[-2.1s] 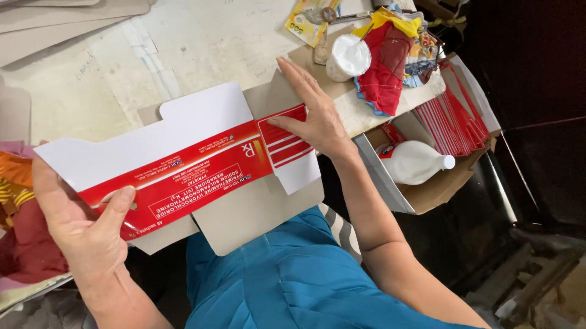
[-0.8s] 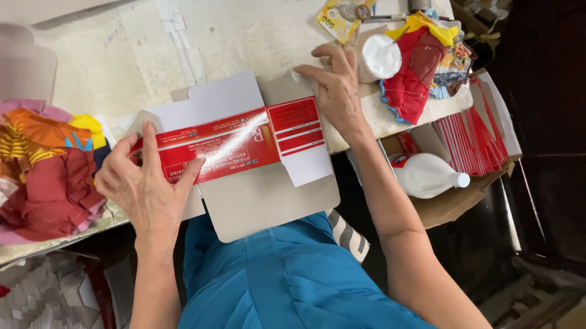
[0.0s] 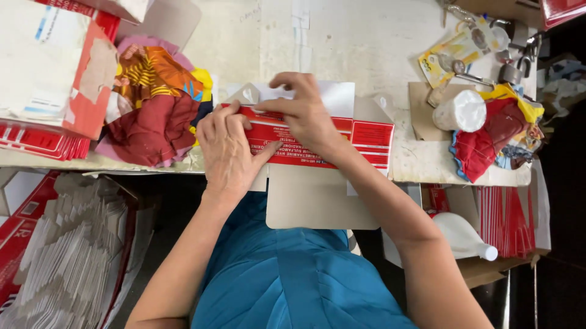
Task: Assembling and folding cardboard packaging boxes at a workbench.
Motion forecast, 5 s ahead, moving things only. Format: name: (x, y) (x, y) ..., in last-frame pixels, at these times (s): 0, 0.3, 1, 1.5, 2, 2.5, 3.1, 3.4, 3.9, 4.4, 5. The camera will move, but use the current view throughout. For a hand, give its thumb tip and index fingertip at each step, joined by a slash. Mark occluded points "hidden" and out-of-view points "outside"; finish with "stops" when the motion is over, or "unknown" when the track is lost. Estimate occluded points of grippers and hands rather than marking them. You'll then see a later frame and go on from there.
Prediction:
red and white cardboard carton: (307, 151) (303, 145) (309, 157) (323, 174) (292, 149) (298, 133) stops
red and white cardboard carton: hidden hidden hidden hidden hidden outside outside (268, 9) (268, 9) (282, 5) (333, 118)
left hand: (275, 144)/(243, 120) (279, 121)/(286, 78) (315, 141)/(304, 138) (331, 148)/(326, 137) (269, 104)/(260, 106) (286, 100)/(278, 60) (285, 96)/(278, 58) (284, 93)/(277, 71) (284, 94)/(274, 77) (277, 95)/(269, 71) (269, 84)/(253, 46)
right hand: (289, 107)/(263, 101) (347, 112)/(382, 69) (332, 129)/(327, 67) (345, 132)/(333, 71) (351, 93)/(371, 58) outside outside outside outside (383, 28)/(434, 4) (437, 86)/(494, 32)

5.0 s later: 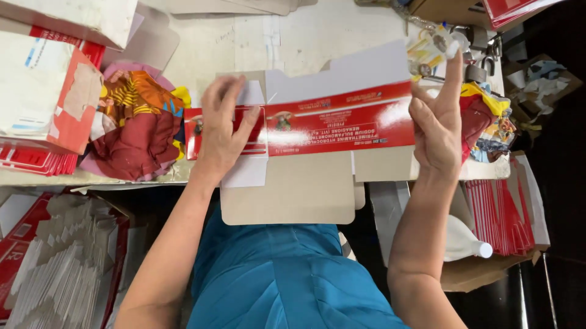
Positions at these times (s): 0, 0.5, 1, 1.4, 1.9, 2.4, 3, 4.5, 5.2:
red and white cardboard carton: (316, 142) (275, 151) (272, 154) (290, 158) (295, 160) (295, 161) (289, 160) (290, 171) (304, 182)
left hand: (256, 112)/(239, 79) (191, 107)/(209, 95) (208, 123)/(201, 94) (265, 148)/(225, 101) (276, 156)/(238, 107) (271, 158)/(230, 111) (269, 156)/(228, 110) (293, 156)/(288, 152) (310, 152)/(303, 154)
right hand: (411, 107)/(460, 56) (340, 128)/(369, 78) (322, 127)/(352, 81) (327, 133)/(364, 89) (448, 130)/(453, 109) (391, 118)/(388, 104) (384, 121)/(375, 112) (324, 156)/(326, 91) (342, 131)/(343, 70)

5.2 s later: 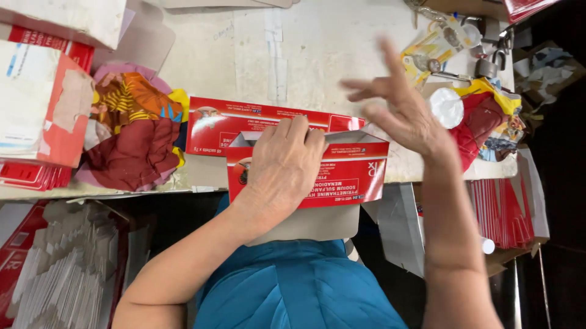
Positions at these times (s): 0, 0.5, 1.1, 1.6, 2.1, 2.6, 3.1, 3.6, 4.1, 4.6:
red and white cardboard carton: (311, 178) (288, 156) stops
red and white cardboard carton: hidden hidden outside outside (274, 134) (350, 138) (289, 146) (278, 146) (291, 144) (300, 152)
left hand: (318, 147)/(310, 149) (286, 126)/(274, 74) (285, 117)/(271, 85) (285, 120)/(274, 89) (267, 109)/(258, 78) (237, 96)/(228, 59) (223, 105)/(229, 83) (216, 110)/(193, 65) (266, 140)/(216, 85) (273, 147)/(232, 95)
right hand: (351, 125)/(355, 61) (331, 101)/(340, 65) outside outside (356, 117)/(394, 73) (474, 86)/(560, 40) (350, 117)/(373, 71) (322, 129)/(355, 83) (342, 117)/(382, 75) (461, 132)/(452, 109)

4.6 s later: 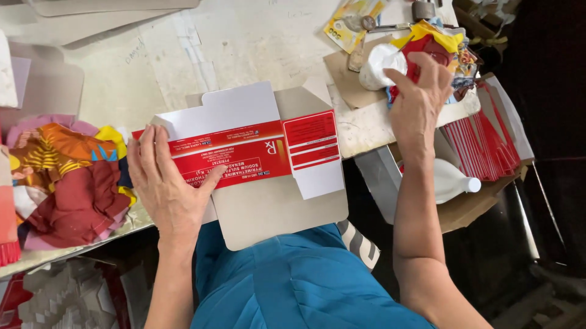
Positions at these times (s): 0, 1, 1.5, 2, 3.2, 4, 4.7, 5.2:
red and white cardboard carton: (252, 164) (242, 169) (221, 173) (232, 172) (247, 189) (222, 162) (293, 187) (293, 187)
red and white cardboard carton: outside outside outside outside outside outside (222, 152) (242, 115)
left hand: (224, 168)/(159, 132) (218, 167)/(166, 154) (212, 167)/(154, 151) (212, 108)/(212, 80) (241, 156)/(233, 159) (229, 130)/(182, 91) (218, 135)/(190, 106) (139, 129)/(120, 99)
right hand: (404, 93)/(388, 74) (246, 115)/(222, 100) (241, 119)/(203, 112) (303, 108)/(361, 60) (319, 119)/(292, 56) outside (293, 119)/(279, 63) (351, 61)/(393, 10)

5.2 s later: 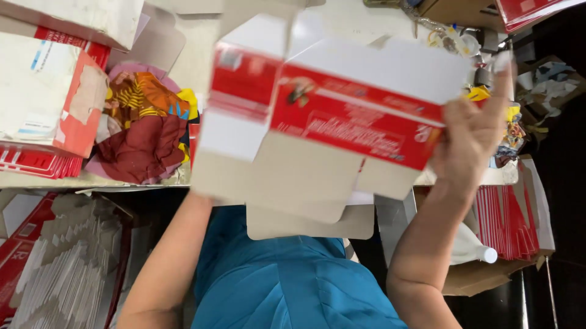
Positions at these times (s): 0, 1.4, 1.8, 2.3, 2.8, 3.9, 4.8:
red and white cardboard carton: (316, 119) (308, 170) (287, 156) (300, 155) (299, 153) (297, 159) (302, 163)
left hand: (233, 102)/(226, 72) (238, 127)/(262, 94) (197, 107)/(212, 96) (280, 157)/(241, 101) (278, 156)/(237, 107) (275, 155)/(233, 129) (297, 108)/(319, 61)
right hand: (451, 103)/(504, 70) (383, 121)/(401, 78) (341, 136)/(391, 91) (346, 133)/(396, 87) (475, 134)/(479, 107) (391, 97)/(386, 87) (373, 131)/(432, 102)

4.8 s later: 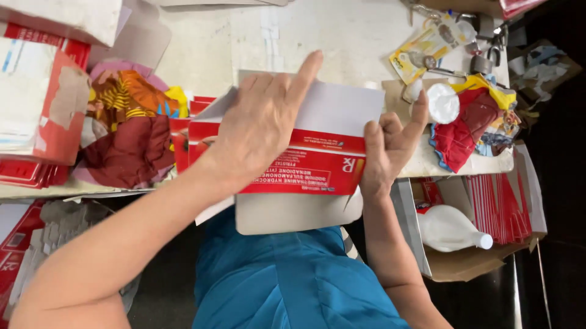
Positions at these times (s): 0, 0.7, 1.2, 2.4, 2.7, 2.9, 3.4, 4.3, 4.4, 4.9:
red and white cardboard carton: (293, 155) (308, 171) (321, 166) (176, 136) stops
red and white cardboard carton: hidden hidden hidden hidden hidden (247, 93) (258, 151) (343, 141) (342, 143) (284, 151)
left hand: (286, 99)/(306, 48) (326, 159)/(310, 163) (327, 144)/(313, 140) (291, 125)/(262, 79) (292, 125)/(265, 80) (291, 121)/(268, 78) (251, 95)/(241, 59) (247, 109)/(242, 77) (238, 106)/(239, 80) (186, 105)/(216, 108)
right hand: (364, 120)/(423, 89) (294, 125)/(275, 47) (394, 97)/(417, 48) unknown

